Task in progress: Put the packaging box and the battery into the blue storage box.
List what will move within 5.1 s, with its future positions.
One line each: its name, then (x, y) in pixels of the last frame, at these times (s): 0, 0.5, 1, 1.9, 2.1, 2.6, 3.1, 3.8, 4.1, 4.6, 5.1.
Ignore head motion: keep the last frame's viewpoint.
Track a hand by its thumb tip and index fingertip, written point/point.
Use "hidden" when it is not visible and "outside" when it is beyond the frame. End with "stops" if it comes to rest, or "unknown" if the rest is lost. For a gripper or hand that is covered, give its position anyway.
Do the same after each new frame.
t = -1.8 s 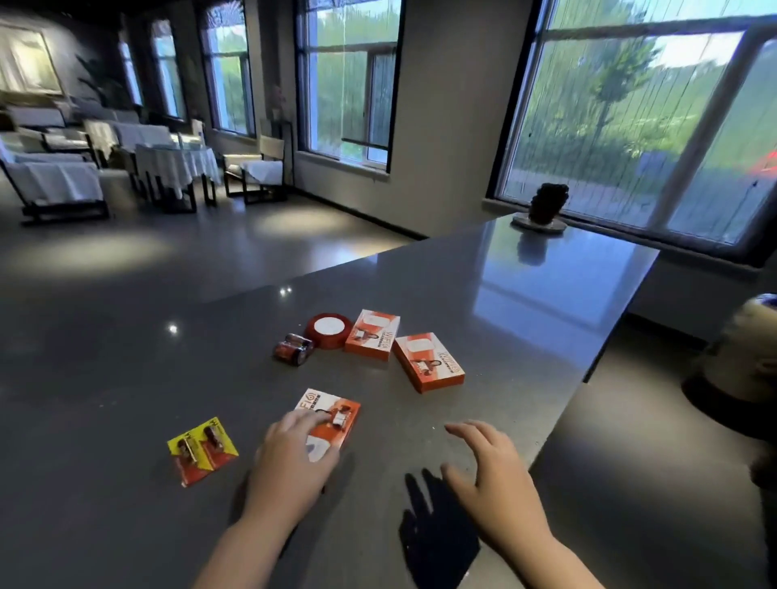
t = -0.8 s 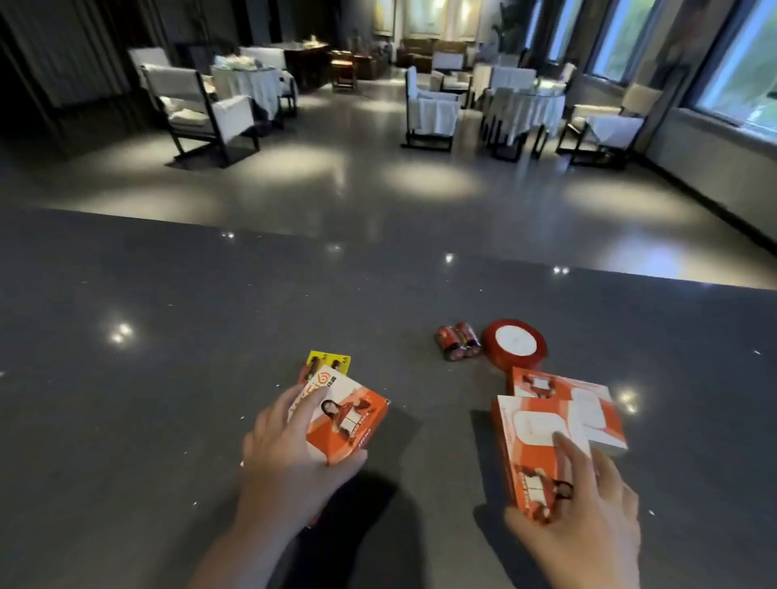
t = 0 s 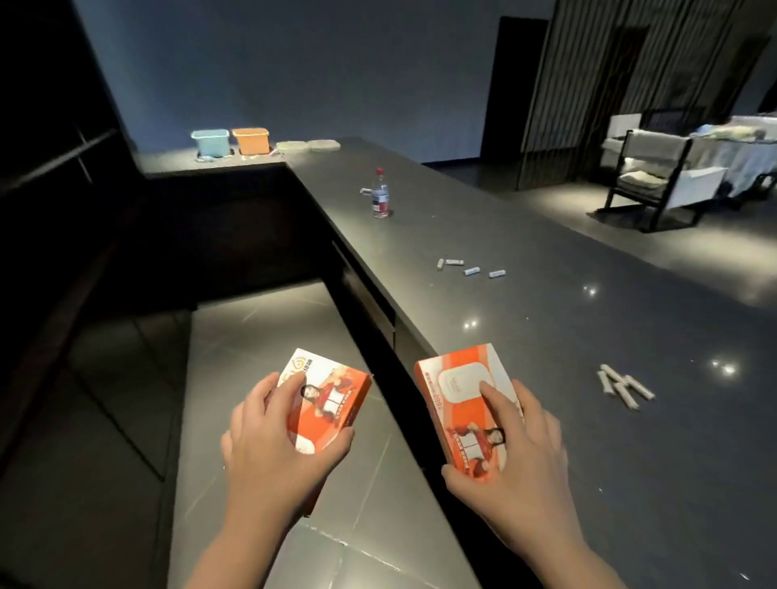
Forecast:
orange and white WiFi box: (316, 410) (246, 270) (205, 211) (212, 147) (213, 146) (207, 136) (202, 131) (189, 118) (184, 119) (191, 114) (213, 136)
orange and white WiFi box: (471, 410) (337, 258) (264, 194) (249, 144) (245, 138) (236, 133) (231, 127) (215, 111) (212, 134) (213, 144) (217, 138)
left hand: (353, 431)/(309, 374) (275, 288)/(237, 257) (229, 223)/(194, 205) (226, 157)/(206, 142) (226, 155)/(208, 143) (218, 143)/(202, 133) (212, 137)/(198, 130) (197, 123)/(183, 116) (192, 125)/(179, 117) (198, 121)/(190, 115) (217, 144)/(220, 136)
right hand: (445, 467)/(482, 379) (331, 299)/(348, 253) (262, 227)/(273, 193) (247, 164)/(257, 144) (244, 157)/(252, 138) (235, 148)/(243, 132) (229, 141)/(236, 127) (214, 121)/(219, 111) (217, 141)/(211, 135) (219, 148)/(210, 143) (226, 124)/(222, 119)

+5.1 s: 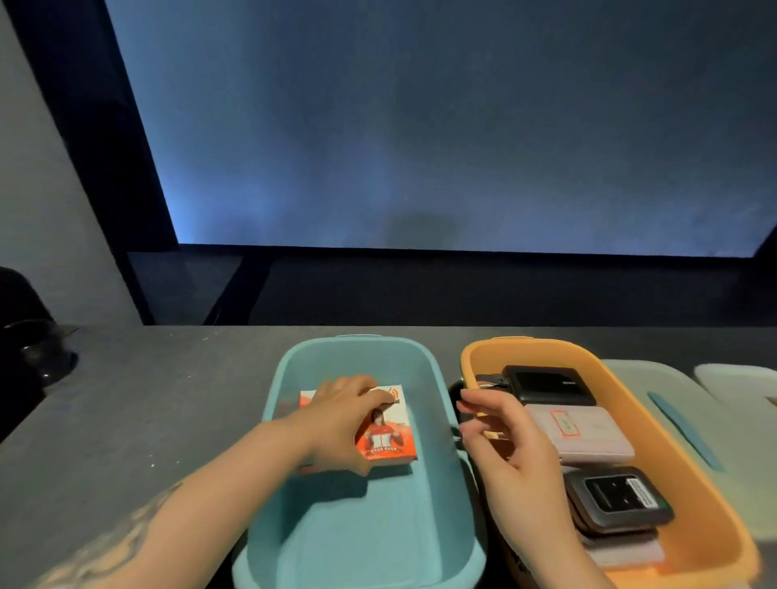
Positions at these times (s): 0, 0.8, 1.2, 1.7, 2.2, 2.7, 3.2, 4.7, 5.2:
left hand: (369, 465)/(391, 393) (398, 432)/(402, 394) outside unknown
right hand: (468, 422)/(457, 396) (516, 482)/(510, 435) outside unknown

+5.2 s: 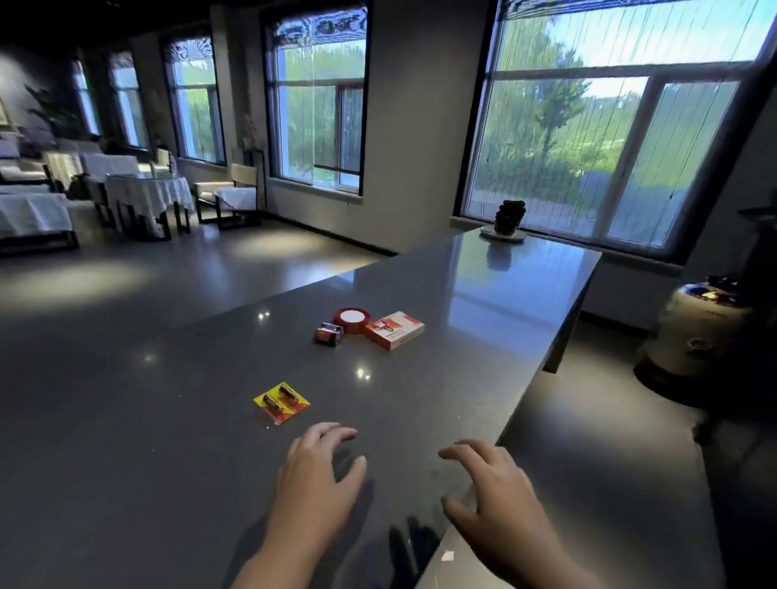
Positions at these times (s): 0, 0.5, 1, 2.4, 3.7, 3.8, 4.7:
orange and white WiFi box: (395, 329) (395, 329) (392, 332) outside hidden hidden hidden
pack of two red batteries: (328, 334) (328, 334) (332, 334) outside hidden hidden hidden
left hand: (361, 451)/(359, 425) (333, 385)/(332, 369) (349, 333)/(334, 318) outside unknown
right hand: (439, 489)/(432, 441) (401, 382)/(402, 346) (386, 329)/(400, 303) outside/(179, 549) unknown

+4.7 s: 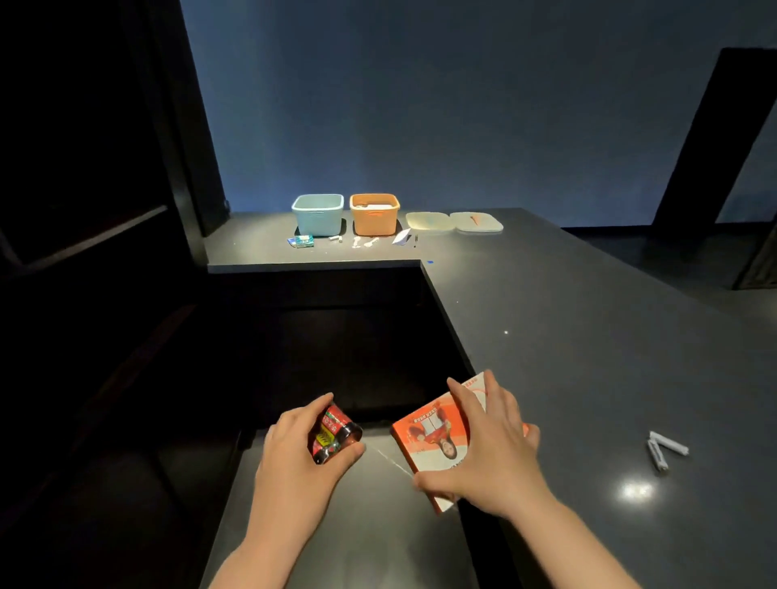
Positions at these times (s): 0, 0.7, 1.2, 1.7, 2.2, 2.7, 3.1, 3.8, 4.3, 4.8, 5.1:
orange and white WiFi box: (447, 435) (367, 247) (374, 211) (349, 197) (316, 184) (320, 202) (319, 205) (315, 203) (307, 180) (307, 180) (313, 198)
pack of two red batteries: (334, 434) (314, 248) (333, 212) (316, 197) (291, 178) (294, 180) (300, 184) (303, 186) (316, 185) (318, 182) (327, 185)
left hand: (364, 445)/(333, 389) (328, 263)/(316, 241) (344, 223)/(333, 206) (325, 206)/(315, 193) (301, 191)/(295, 177) (304, 193)/(297, 180) (310, 197)/(304, 183) (313, 200)/(306, 184) (324, 198)/(320, 184) (326, 197)/(323, 183) (329, 212)/(328, 204)
right hand: (410, 478)/(452, 369) (351, 267)/(379, 232) (363, 225)/(383, 202) (341, 210)/(355, 190) (307, 192)/(323, 179) (306, 205)/(329, 202) (323, 207)/(335, 210) (321, 205)/(329, 211) (317, 193)/(322, 192) (321, 193)/(323, 184) (329, 197)/(329, 187)

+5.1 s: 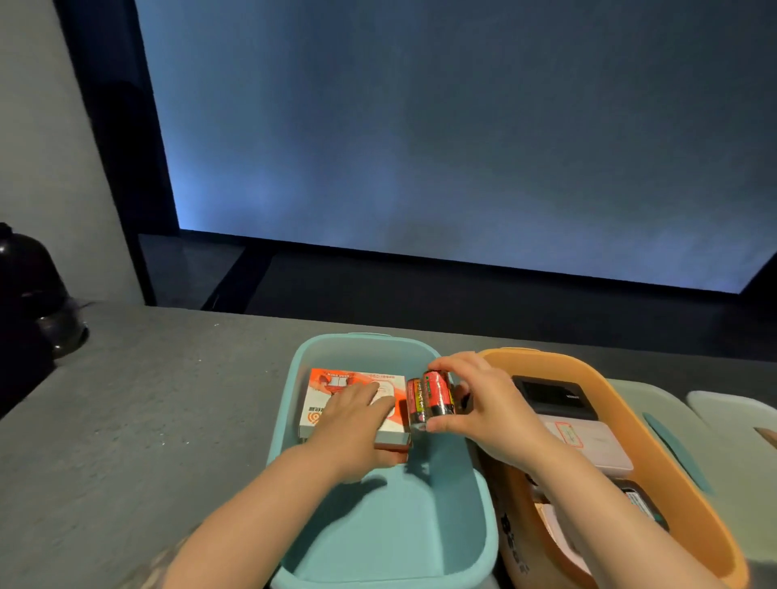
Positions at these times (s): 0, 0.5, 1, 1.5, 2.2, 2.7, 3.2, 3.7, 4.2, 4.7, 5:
pack of two red batteries: (431, 400) (421, 407) (420, 414) (420, 425) stops
left hand: (403, 455)/(397, 397) (357, 429)/(383, 379) (366, 434)/(386, 379) (371, 432)/(387, 384) outside/(521, 547) unknown
right hand: (421, 423)/(424, 368) (406, 437)/(407, 390) (410, 437)/(405, 394) (411, 414)/(410, 384) outside/(587, 561) unknown

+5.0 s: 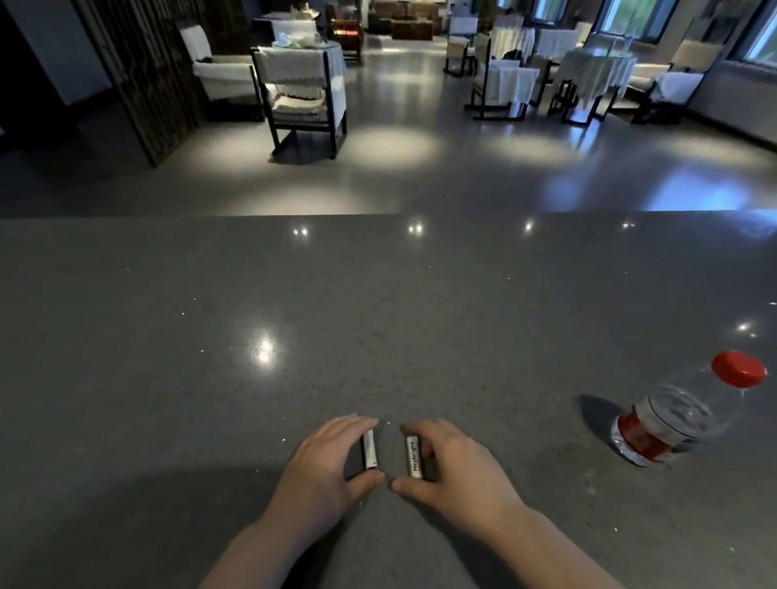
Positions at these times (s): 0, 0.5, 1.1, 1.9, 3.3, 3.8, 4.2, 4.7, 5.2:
small white battery: (369, 448) (361, 447) outside hidden hidden hidden hidden hidden hidden
small white battery: (414, 457) (403, 461) outside hidden hidden hidden hidden hidden hidden
left hand: (384, 475)/(377, 418) (374, 467)/(366, 423) outside unknown
right hand: (391, 482)/(399, 424) (398, 497)/(397, 444) outside unknown

